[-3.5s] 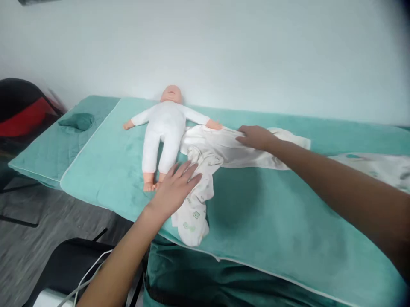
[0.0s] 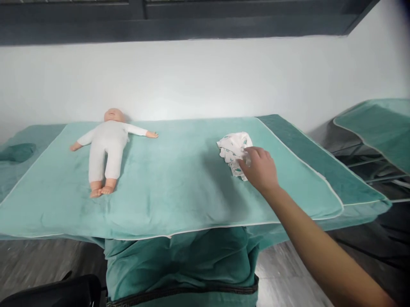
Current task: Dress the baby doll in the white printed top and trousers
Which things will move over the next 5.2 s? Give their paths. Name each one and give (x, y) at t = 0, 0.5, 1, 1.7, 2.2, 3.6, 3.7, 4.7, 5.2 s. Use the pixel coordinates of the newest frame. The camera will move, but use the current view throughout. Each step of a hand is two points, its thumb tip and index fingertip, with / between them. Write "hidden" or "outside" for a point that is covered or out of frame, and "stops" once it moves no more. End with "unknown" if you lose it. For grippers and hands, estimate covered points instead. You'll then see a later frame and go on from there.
white printed baby top: (237, 147) (274, 144) (273, 92) (165, 167) (136, 188) (177, 166) (177, 166) (176, 157) (174, 153)
right hand: (239, 161)/(241, 153) (288, 106)/(293, 107) (295, 27)/(297, 13) (182, 132)/(178, 130) (135, 169)/(140, 163) (188, 146)/(186, 142) (178, 155)/(175, 153) (173, 143)/(175, 136) (175, 163)/(174, 154)

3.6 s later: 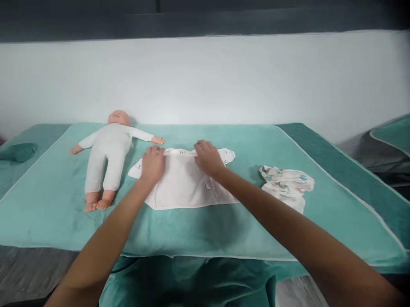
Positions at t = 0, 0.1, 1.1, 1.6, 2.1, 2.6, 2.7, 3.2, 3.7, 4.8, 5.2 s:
white printed baby top: (184, 179) (184, 179) (184, 166) (182, 164) (180, 166) (182, 167) stops
left hand: (165, 157)/(165, 153) (175, 168)/(178, 163) (176, 149)/(170, 143) (175, 175)/(174, 170) (170, 186)/(169, 190) (169, 185)/(168, 191) (169, 185)/(168, 191) (169, 185)/(168, 192) (169, 184)/(168, 193) (163, 186)/(167, 181) (164, 187)/(168, 182)
right hand: (197, 156)/(195, 150) (186, 165)/(183, 162) (180, 150)/(183, 142) (182, 174)/(181, 163) (205, 190)/(205, 190) (226, 158)/(228, 158) (229, 152)/(233, 153) (242, 143)/(243, 143) (216, 152)/(213, 146) (161, 160)/(160, 157) (159, 155)/(158, 156)

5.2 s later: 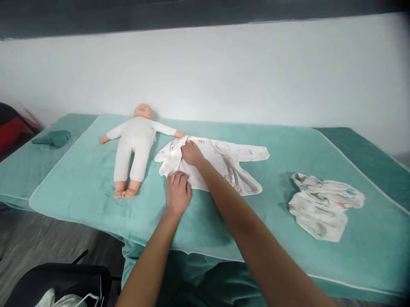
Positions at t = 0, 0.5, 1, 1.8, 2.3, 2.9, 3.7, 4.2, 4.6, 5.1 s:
baby doll: (136, 139) (136, 139) (136, 139) (143, 139) (212, 154) (213, 164) (217, 156) (217, 154) (218, 156) (215, 161)
white printed baby top: (206, 165) (206, 166) (195, 171) (187, 165) (187, 165) (187, 165) (181, 165) (180, 163) (179, 162) (182, 164)
left hand: (186, 183)/(191, 179) (185, 183)/(188, 183) (167, 179)/(173, 173) (125, 141)/(129, 133) (201, 161)/(197, 147) (188, 160)/(194, 157) (157, 143)/(159, 139) (172, 142)/(172, 141) (171, 140)/(171, 140) (175, 141)/(177, 142)
right hand: (181, 151)/(179, 152) (196, 150)/(192, 144) (197, 152)/(195, 147) (141, 110)/(147, 109) (214, 121)/(222, 114) (184, 145)/(183, 138) (180, 139)/(184, 137) (179, 140)/(186, 141) (180, 145)/(187, 144) (235, 137)/(234, 139)

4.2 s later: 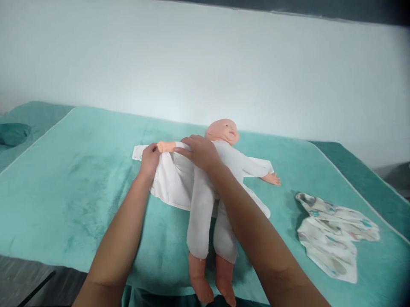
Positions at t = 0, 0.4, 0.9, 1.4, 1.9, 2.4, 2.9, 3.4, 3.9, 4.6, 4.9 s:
baby doll: (221, 169) (220, 169) (216, 174) (217, 170) (206, 172) (207, 175) (213, 180) (199, 171) (195, 175) (207, 173) (206, 175)
white printed baby top: (175, 178) (174, 179) (178, 180) (183, 180) (185, 171) (207, 183) (231, 184) (231, 186) (224, 186) (240, 181) (214, 170)
left hand: (164, 148)/(165, 147) (165, 148)/(164, 147) (170, 148)/(172, 150) (174, 146)/(176, 146) (192, 133)/(195, 136) (213, 164)/(216, 165) (245, 153)/(247, 152) (242, 156)/(246, 147) (231, 157)/(237, 154) (243, 149)/(245, 150) (210, 137)/(214, 139)
right hand: (175, 148)/(182, 148) (175, 153)/(182, 152) (241, 149)/(238, 149) (237, 153)/(238, 148) (225, 159)/(226, 146) (223, 158)/(223, 148) (262, 162)/(259, 157) (284, 167)/(293, 155) (246, 160)/(247, 166) (262, 164)/(251, 149) (259, 189)/(228, 173)

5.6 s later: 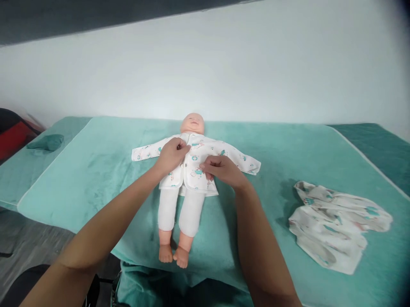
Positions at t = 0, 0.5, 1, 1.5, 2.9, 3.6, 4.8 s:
white printed baby top: (191, 163) (189, 162) (191, 157) (191, 157) (187, 154) stops
white printed baby trousers: (334, 223) (334, 223) (334, 223) (334, 223) (240, 216) (249, 204) hidden
left hand: (189, 147)/(183, 152) (156, 154)/(155, 147) (149, 159)/(149, 151) (143, 159)/(143, 153) (190, 248)/(192, 225) (187, 244)/(186, 217) unknown
right hand: (199, 165)/(208, 175) (214, 153)/(220, 168) (211, 148)/(215, 158) (211, 157)/(217, 168) (259, 202)/(257, 191) (284, 204)/(291, 200) unknown

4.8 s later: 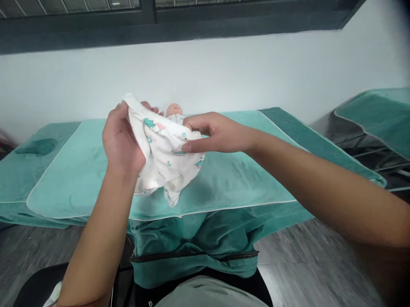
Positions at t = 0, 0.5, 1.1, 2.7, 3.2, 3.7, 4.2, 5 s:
white printed baby trousers: (165, 153) (183, 159) (183, 173) (188, 186) (193, 183) (194, 169) (190, 161) (190, 155)
left hand: (130, 101)/(136, 110) (191, 148)/(185, 145) (195, 168)/(194, 162) (189, 178)/(190, 173) (192, 173)/(193, 170) (196, 156)/(194, 153) (186, 147)/(188, 144) (186, 140)/(185, 141)
right hand: (181, 152)/(192, 144) (171, 125)/(185, 132) (186, 131)/(183, 133) (197, 175)/(194, 174) (199, 170)/(196, 175) unknown

